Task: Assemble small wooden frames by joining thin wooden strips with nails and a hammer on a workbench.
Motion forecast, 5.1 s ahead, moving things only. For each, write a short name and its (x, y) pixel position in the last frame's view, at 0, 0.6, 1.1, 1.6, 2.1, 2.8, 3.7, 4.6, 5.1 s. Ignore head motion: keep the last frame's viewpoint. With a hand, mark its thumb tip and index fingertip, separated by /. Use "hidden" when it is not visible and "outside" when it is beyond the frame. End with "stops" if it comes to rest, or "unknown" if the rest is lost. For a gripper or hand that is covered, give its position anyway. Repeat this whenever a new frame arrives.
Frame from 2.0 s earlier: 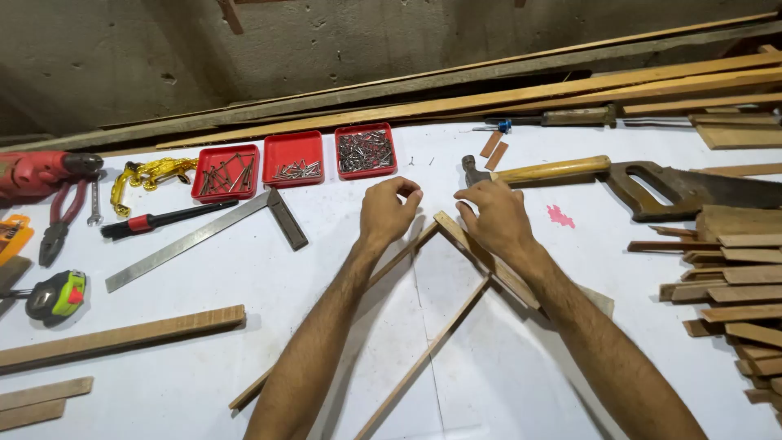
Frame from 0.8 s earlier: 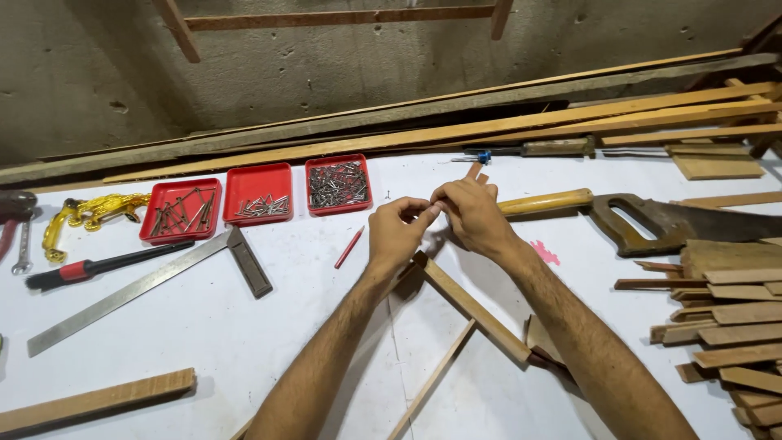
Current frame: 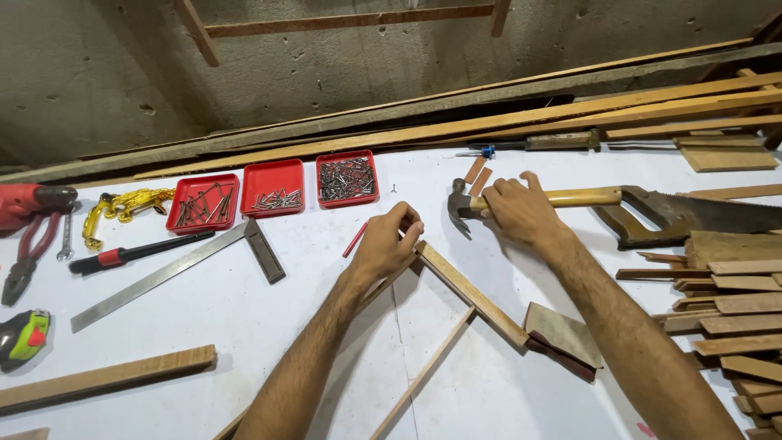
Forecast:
claw hammer with wooden handle: (535, 200) (501, 279) (500, 318) (482, 353) (478, 342) (435, 359) (490, 356) (481, 348) (481, 348)
short wooden strip: (472, 293) (476, 298) (459, 318) (434, 347) (426, 330) (377, 352) (384, 349) stops
long thin wooden strip: (315, 347) (315, 347) (315, 347) (315, 347) (307, 356) (225, 372) (221, 381) (232, 354) (227, 357)
long thin wooden strip: (406, 396) (406, 396) (359, 419) (314, 435) stops
left hand: (420, 225)/(416, 226) (441, 308)/(434, 308) (425, 356)/(425, 350) (401, 355)/(382, 350) (366, 298)/(365, 295) (334, 316)/(325, 330) (358, 366)/(354, 371) (351, 268)/(353, 257) (350, 271)/(353, 262)
right hand: (481, 215)/(488, 201) (471, 278)/(488, 276) (458, 314)/(477, 301) (437, 338)/(454, 328) (433, 321)/(444, 314) (398, 339)/(413, 327) (449, 330)/(463, 312) (360, 302)/(372, 280) (367, 306)/(369, 283)

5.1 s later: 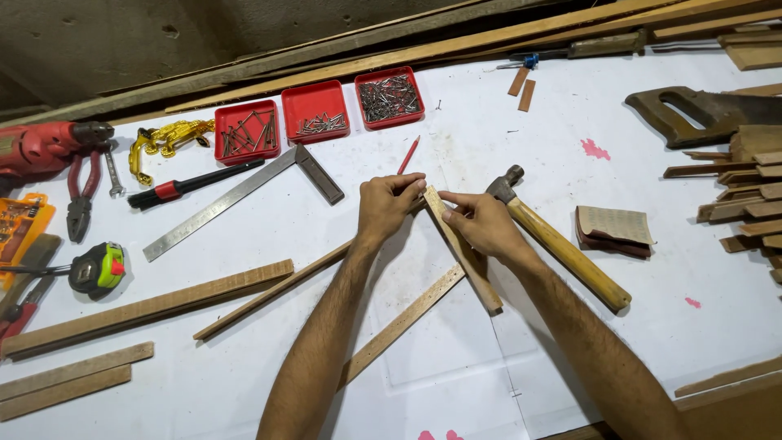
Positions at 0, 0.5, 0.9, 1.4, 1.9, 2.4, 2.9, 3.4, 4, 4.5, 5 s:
short wooden strip: (463, 249) (468, 247) (467, 251) (468, 249) (468, 251) (468, 256) (466, 256) (475, 263) (477, 268) stops
small metal nail: (424, 187) (427, 187) hidden hidden hidden hidden hidden hidden hidden (438, 208) (436, 208)
left hand: (422, 183)/(422, 177) (424, 186)/(426, 182) (430, 185)/(428, 180) (430, 187)/(427, 186) (434, 191)/(430, 189) (438, 199)/(431, 194) (438, 200)/(428, 192) (436, 205)/(429, 197) (452, 233)/(430, 213) stops
right hand: (443, 216)/(440, 196) (445, 217)/(440, 198) (444, 217)/(440, 199) (445, 217)/(440, 200) (445, 216)/(439, 201) (445, 220)/(439, 202) (509, 236)/(535, 212) (518, 218)/(525, 195) (446, 197)/(449, 197) (443, 202)/(442, 200) (442, 206)/(439, 199)

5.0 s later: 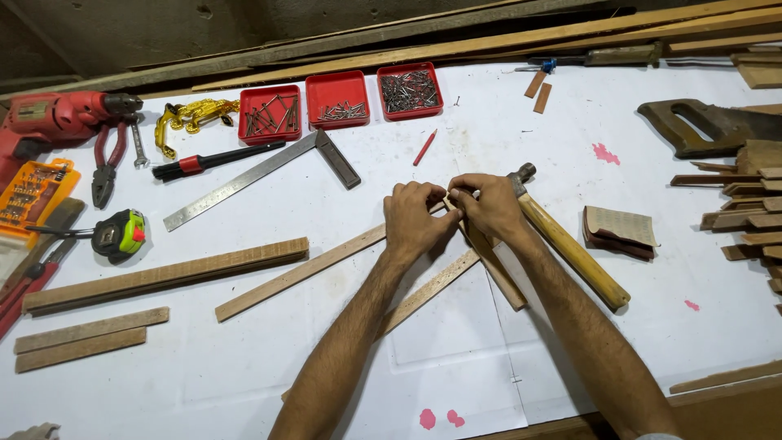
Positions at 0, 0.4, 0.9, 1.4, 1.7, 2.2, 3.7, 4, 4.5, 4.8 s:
claw hammer with wooden handle: (562, 242) (562, 242) (555, 236) (515, 229) (515, 228) (513, 233) (533, 230) (551, 224) stops
short wooden strip: (485, 253) (482, 254) (484, 252) (483, 251) (484, 251) (483, 253) (483, 252) (481, 252) (475, 246) (479, 225)
left hand: (460, 217)/(442, 199) (451, 199)/(445, 199) (449, 199)/(445, 197) (450, 200)/(446, 195) (451, 200)/(448, 196) (452, 202)/(447, 196) (452, 201)/(448, 195) (439, 210)/(448, 197) (441, 204)/(447, 189) (437, 199)/(443, 183)
right hand: (453, 193)/(450, 186) (453, 196)/(450, 191) (515, 215)/(532, 208) (485, 197)/(489, 207) (486, 196)/(488, 203) (484, 201)/(486, 208) (495, 200)/(501, 189) (510, 203)/(520, 189) (453, 234)/(468, 202) (468, 212)/(475, 190)

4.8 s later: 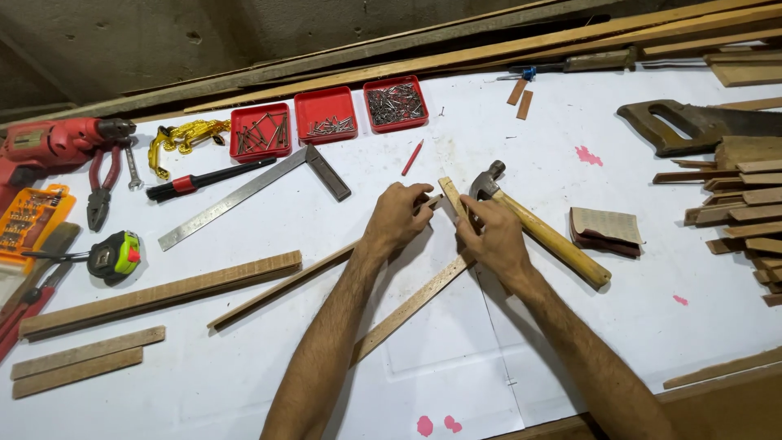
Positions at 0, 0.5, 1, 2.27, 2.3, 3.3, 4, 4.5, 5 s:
left hand: (427, 207)/(432, 192) (425, 201)/(431, 182) (431, 198)/(440, 182) (424, 198)/(428, 184) (422, 198)/(427, 183) (429, 195)/(432, 186) (443, 195)/(435, 194) (440, 187)/(436, 189) (429, 207)/(412, 181)
right hand: (458, 219)/(464, 197) (455, 221)/(457, 204) (452, 225)/(454, 206) (434, 207)/(442, 194) stops

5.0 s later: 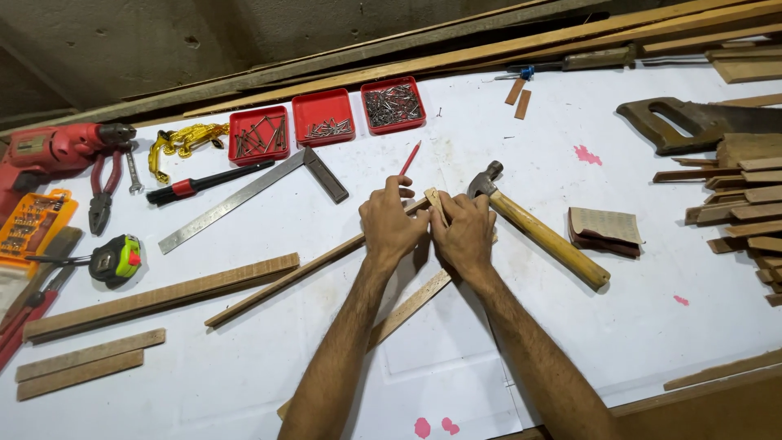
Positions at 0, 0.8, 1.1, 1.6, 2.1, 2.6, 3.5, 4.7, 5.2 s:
claw hammer with wooden handle: (538, 230) (538, 230) (536, 228) (511, 228) (497, 233) (497, 234) (496, 233) (540, 233) (538, 230)
short wooden strip: (464, 243) (466, 244) (467, 246) (467, 244) (468, 245) (467, 244) (468, 245) (468, 247) (474, 226)
long thin wooden strip: (319, 263) (319, 263) (319, 263) (319, 261) (320, 261) (319, 261) (320, 263) (319, 265) (335, 238)
left hand: (424, 210)/(407, 184) (437, 204)/(421, 191) (439, 206)/(422, 198) (442, 205)/(420, 198) (441, 205)/(420, 198) (441, 204)/(421, 200) (441, 207)/(420, 202) (407, 240)/(400, 222) (399, 199)/(406, 191)
right hand: (431, 212)/(440, 194) (440, 225)/(446, 192) (501, 219)/(520, 210) (483, 196)/(475, 186) (469, 204)/(468, 190) (470, 213)/(470, 191) (469, 211)/(468, 190) (493, 235)/(504, 214) (480, 240)/(485, 233)

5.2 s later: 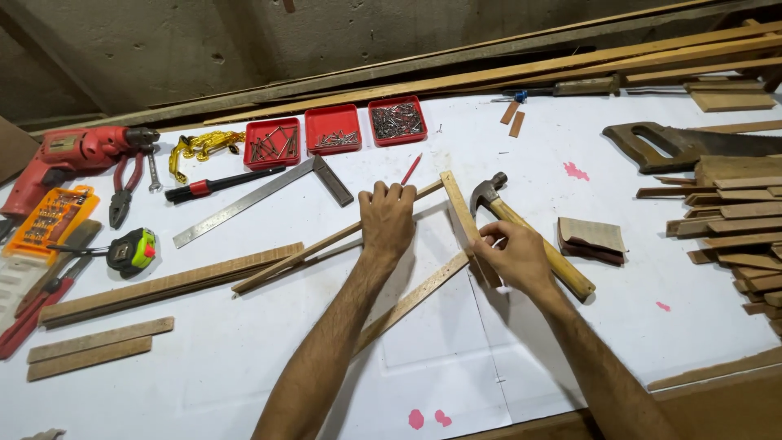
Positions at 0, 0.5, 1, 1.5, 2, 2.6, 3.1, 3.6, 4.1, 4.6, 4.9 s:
short wooden strip: (470, 229) (473, 188) (464, 216) (452, 211) (453, 204) (470, 209) (467, 216) (462, 209) stops
long thin wooden strip: (340, 236) (352, 185) (339, 209) stops
long thin wooden strip: (389, 319) (389, 319) (389, 319) (389, 319) (391, 322) (366, 302) (362, 281) (362, 294) stops
left hand: (401, 202)/(408, 195) (412, 155)/(418, 153) (404, 186)/(405, 178) (358, 197)/(360, 193) (448, 268)/(428, 237) (439, 261)/(431, 263) (438, 260)/(429, 260) (445, 263)/(441, 258) (448, 260)/(445, 256) stops
right hand: (475, 242)/(481, 236) (475, 201)/(478, 195) (467, 224)/(471, 219) (453, 218)/(461, 211) (453, 226)/(466, 197) (482, 222)/(483, 211) (489, 242)/(487, 245) (482, 234)/(480, 235) (486, 239)/(485, 240) stops

